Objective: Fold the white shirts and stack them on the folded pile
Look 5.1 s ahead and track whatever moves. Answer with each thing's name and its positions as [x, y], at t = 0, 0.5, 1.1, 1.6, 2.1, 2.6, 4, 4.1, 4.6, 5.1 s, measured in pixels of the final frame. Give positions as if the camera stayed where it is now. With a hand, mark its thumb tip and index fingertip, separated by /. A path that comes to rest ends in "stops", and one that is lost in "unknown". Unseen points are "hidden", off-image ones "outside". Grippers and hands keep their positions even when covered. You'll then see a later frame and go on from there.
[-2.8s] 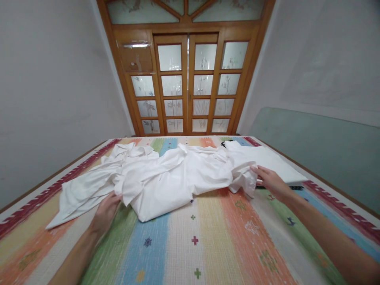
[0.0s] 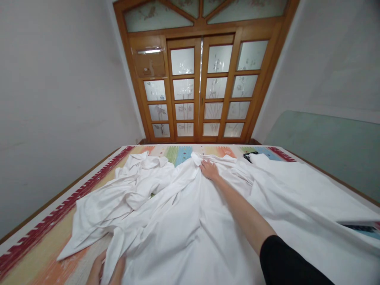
white button-up shirt: [201, 218] [202, 221] [202, 221] [214, 217] [219, 213] [217, 209] [220, 228] [221, 230] [223, 244] [213, 242]
right hand: [201, 166]/[200, 163] [205, 163]/[203, 167] [207, 165]/[207, 166] [208, 164]/[207, 165] [208, 162]/[208, 162] [207, 164]/[207, 164] [211, 189]/[206, 183] [212, 193]/[206, 187] [215, 226]/[202, 219] [216, 224]/[204, 217]

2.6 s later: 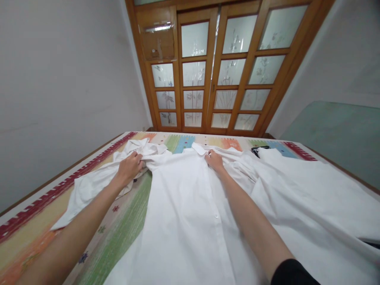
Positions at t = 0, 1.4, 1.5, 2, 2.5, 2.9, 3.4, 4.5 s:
white button-up shirt: [211, 202] [210, 222] [211, 225] [208, 240] [198, 236] [198, 237] [199, 234] [205, 229]
left hand: [141, 161]/[140, 161] [144, 221]/[138, 225] [145, 220]/[137, 222] [138, 235]/[138, 227] [119, 245]/[121, 227] [106, 264]/[110, 254] outside [153, 214]/[151, 197]
right hand: [207, 155]/[207, 155] [208, 181]/[204, 174] [208, 186]/[202, 179] [204, 220]/[191, 211] [205, 218]/[193, 209] [205, 218]/[193, 210] [205, 218]/[193, 210] [223, 247]/[215, 218]

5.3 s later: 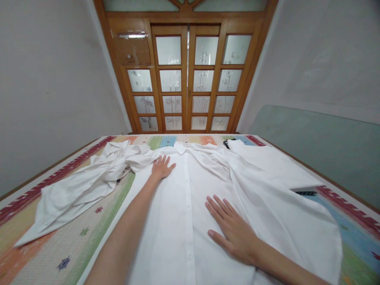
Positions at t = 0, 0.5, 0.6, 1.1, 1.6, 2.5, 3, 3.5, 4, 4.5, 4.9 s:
white button-up shirt: [188, 198] [187, 196] [187, 195] [187, 195] [186, 198] [187, 190] [187, 187] stops
left hand: [175, 164]/[169, 158] [168, 161]/[164, 156] [166, 161]/[163, 157] [161, 161]/[158, 162] [165, 167]/[160, 161] [164, 167]/[161, 161] [159, 155]/[157, 152] [156, 153]/[155, 151] [165, 157]/[167, 157] [168, 157]/[168, 154] [169, 156]/[165, 152]
right hand: [211, 234]/[206, 205] [212, 233]/[206, 205] [212, 233]/[206, 204] [212, 233]/[206, 205] [212, 233]/[205, 205] [175, 151]/[174, 147] [175, 153]/[175, 149] [175, 153]/[175, 147] [174, 151]/[175, 148] [181, 151]/[176, 143] [175, 152]/[175, 147]

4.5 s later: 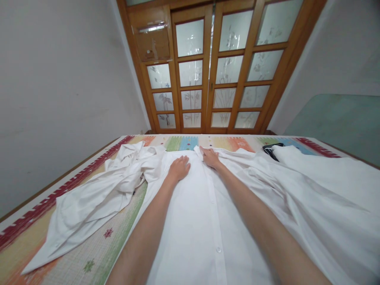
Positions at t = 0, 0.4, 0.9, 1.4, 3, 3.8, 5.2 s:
white button-up shirt: [214, 203] [214, 203] [213, 212] [215, 229] [228, 249] [218, 243] [210, 216]
left hand: [189, 164]/[189, 159] [190, 163]/[185, 156] [190, 162]/[186, 156] [187, 176]/[185, 168] [182, 182]/[181, 172] [182, 183]/[180, 172] [224, 161]/[216, 149]
right hand: [205, 156]/[199, 146] [197, 157]/[197, 150] [205, 171]/[205, 161] [216, 178]/[216, 168] outside outside unknown

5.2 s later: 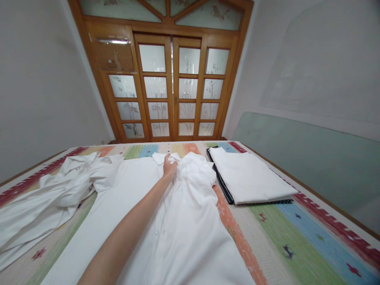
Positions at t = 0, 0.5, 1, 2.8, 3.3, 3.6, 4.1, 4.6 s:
white button-up shirt: [163, 212] [159, 210] [164, 212] [165, 210] [166, 213] [163, 214] [166, 209] [166, 205]
left hand: [175, 163]/[169, 154] [162, 164]/[151, 155] [164, 177]/[167, 171] [167, 178]/[166, 172] stops

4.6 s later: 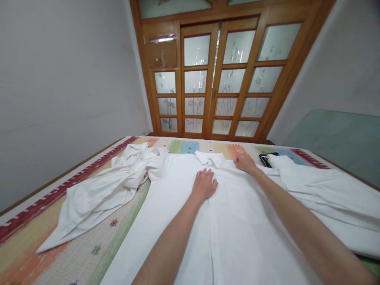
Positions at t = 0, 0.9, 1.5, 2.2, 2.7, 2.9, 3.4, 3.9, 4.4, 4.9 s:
left hand: [215, 180]/[214, 175] [220, 181]/[215, 171] [213, 176]/[212, 169] [214, 181]/[213, 169] [215, 184]/[215, 172] [215, 183]/[214, 172] [213, 180]/[213, 168] [213, 179]/[212, 168] [212, 177]/[209, 168] [203, 172]/[197, 164]

